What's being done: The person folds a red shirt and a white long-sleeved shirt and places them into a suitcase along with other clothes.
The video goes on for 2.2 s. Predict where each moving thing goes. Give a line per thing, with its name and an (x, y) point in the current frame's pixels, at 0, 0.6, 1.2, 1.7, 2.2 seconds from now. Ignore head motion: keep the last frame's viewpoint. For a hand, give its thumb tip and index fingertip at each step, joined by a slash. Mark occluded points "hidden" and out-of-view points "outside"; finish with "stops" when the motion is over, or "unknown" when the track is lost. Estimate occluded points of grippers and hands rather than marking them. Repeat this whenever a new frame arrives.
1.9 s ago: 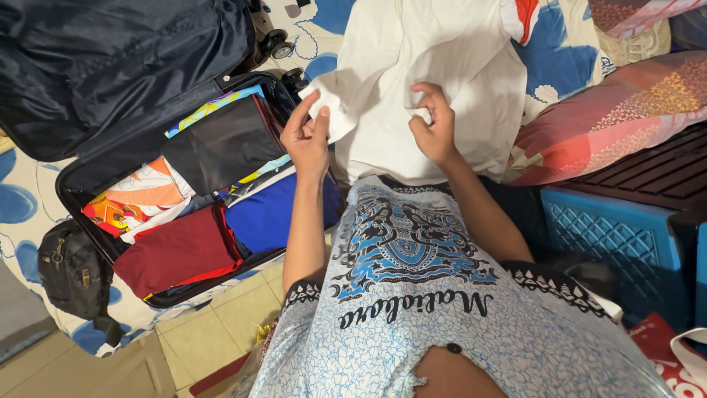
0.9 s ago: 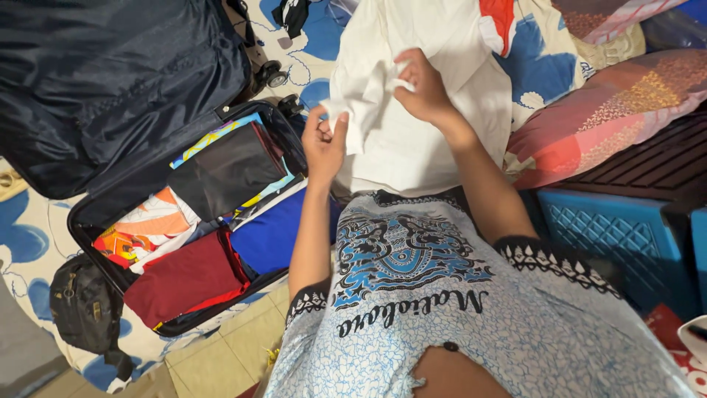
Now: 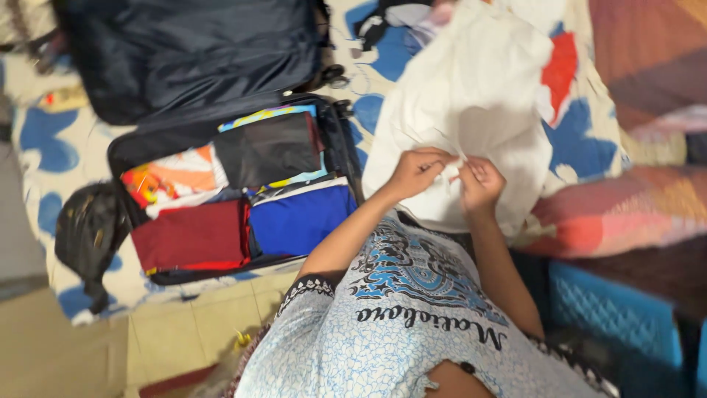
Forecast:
left hand: (444, 163)/(453, 158) (431, 168)/(434, 162) (435, 173)/(452, 167) (439, 143)/(463, 152) (464, 138)/(476, 137)
right hand: (461, 165)/(462, 159) (437, 175)/(441, 169) (446, 187)/(450, 183) (477, 211)/(479, 200) (461, 224)/(460, 214)

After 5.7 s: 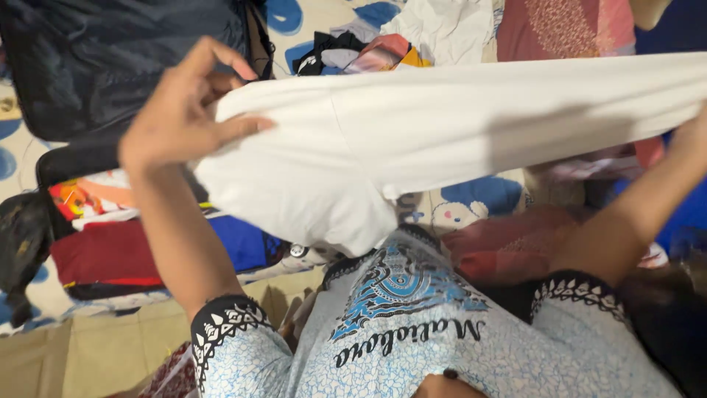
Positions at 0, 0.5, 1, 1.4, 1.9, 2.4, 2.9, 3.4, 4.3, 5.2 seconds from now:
white long-sleeved shirt: (331, 155) (340, 131) (353, 120) (359, 111) (346, 133) (350, 131) (349, 133) (346, 140) (349, 133) (352, 110)
left hand: (261, 125)/(243, 82) (288, 74)/(286, 68) (309, 51)/(296, 39) (347, 106)/(342, 91) (349, 206)/(346, 199) (335, 222)/(320, 214) (340, 233)/(330, 225) (336, 231)/(341, 231) (335, 236)/(325, 223) (345, 139)/(341, 134)
right hand: (686, 89)/(704, 78) (644, 64)/(647, 65) (684, 41)/(687, 55) (666, 12)/(670, 15) (358, 68)/(363, 62) (387, 162)/(398, 153) (383, 218)/(395, 219) (395, 196)/(395, 190) (403, 215)/(413, 199) (456, 131)/(462, 124)

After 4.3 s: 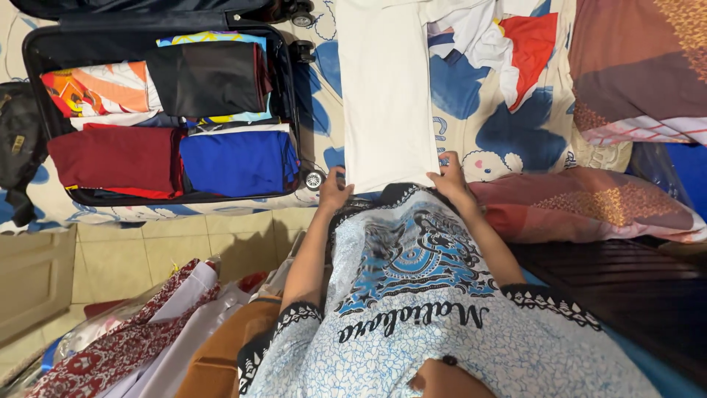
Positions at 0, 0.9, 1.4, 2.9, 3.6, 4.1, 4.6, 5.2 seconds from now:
white long-sleeved shirt: (384, 72) (393, 43) (406, 45) (388, 77) (388, 56) (380, 47) stops
left hand: (352, 186)/(343, 171) (380, 78)/(376, 72) outside/(376, 3) (353, 124)/(353, 120) (359, 160)/(352, 161) (358, 168)/(354, 166) stops
right hand: (428, 173)/(441, 157) (507, 84)/(516, 76) outside (388, 77)/(390, 53) (421, 155)/(432, 146) (424, 154)/(425, 148) (421, 151)/(430, 147) (416, 158)/(428, 162)

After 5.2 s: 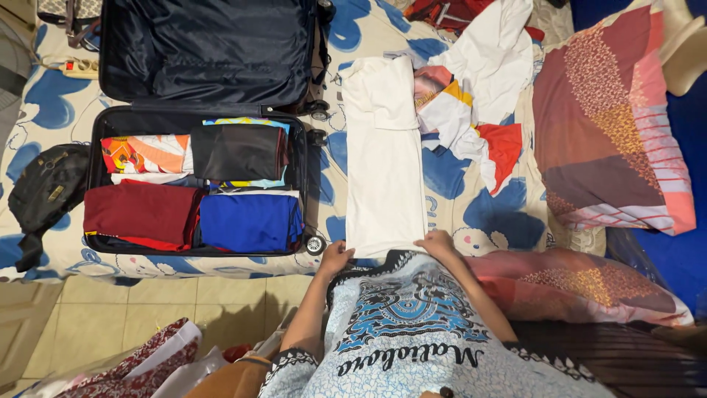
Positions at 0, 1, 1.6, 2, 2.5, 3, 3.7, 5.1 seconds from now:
white long-sleeved shirt: (383, 153) (385, 155) (387, 157) (387, 158) (385, 158) (386, 157) (389, 156) (387, 176)
right hand: (413, 243)/(424, 248) (427, 253)/(427, 234) (427, 252)/(423, 252) (425, 251)/(423, 251) (419, 252)/(425, 251) (427, 253)/(429, 256) (430, 251)/(425, 243) (430, 229)/(433, 230)

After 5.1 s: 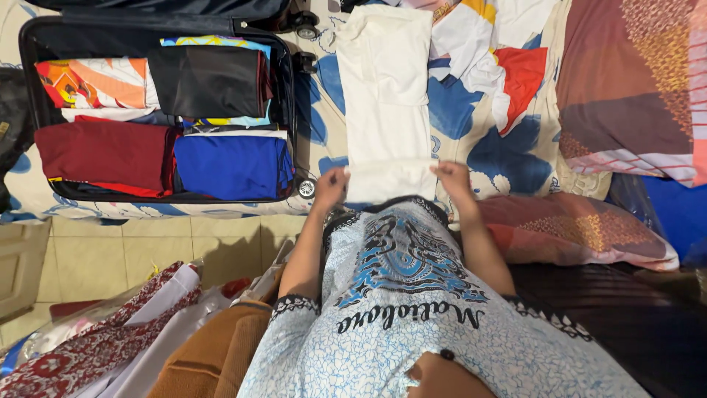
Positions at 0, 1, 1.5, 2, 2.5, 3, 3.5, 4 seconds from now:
white long-sleeved shirt: (387, 108) (393, 96) (390, 94) (392, 88) (390, 85) (387, 144) (390, 120) (392, 138)
left hand: (347, 175)/(345, 173) (359, 169)/(360, 172) (355, 164)/(350, 167) (354, 158)/(354, 147) (352, 144)/(351, 140) (354, 194)/(353, 192) (349, 111)/(344, 109) (362, 142)/(359, 148)
right hand: (430, 169)/(433, 170) (428, 165)/(428, 171) (431, 168)/(438, 150) (435, 162)/(431, 147) (445, 136)/(446, 132) (430, 191)/(427, 190) (430, 105)/(432, 100) (417, 144)/(420, 143)

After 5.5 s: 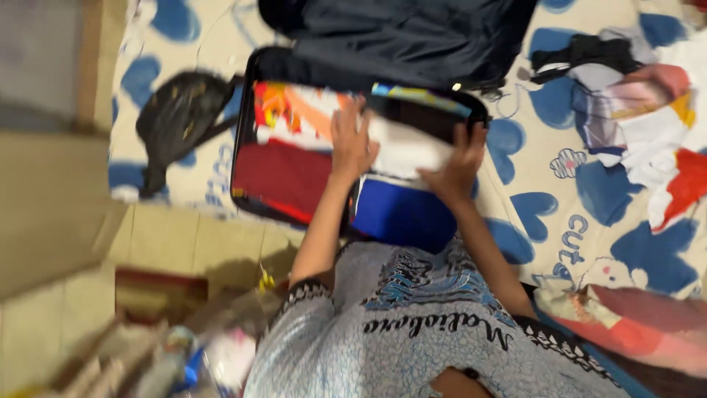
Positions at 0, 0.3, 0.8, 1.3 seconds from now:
white long-sleeved shirt: (403, 149) (410, 156) (430, 160) (425, 174)
left hand: (376, 141)/(366, 116) (416, 173)/(412, 126) (434, 179)/(435, 138) (490, 230)/(504, 225)
right hand: (419, 165)/(465, 132) (413, 172)/(435, 125) (433, 183)/(459, 145) (500, 235)/(518, 228)

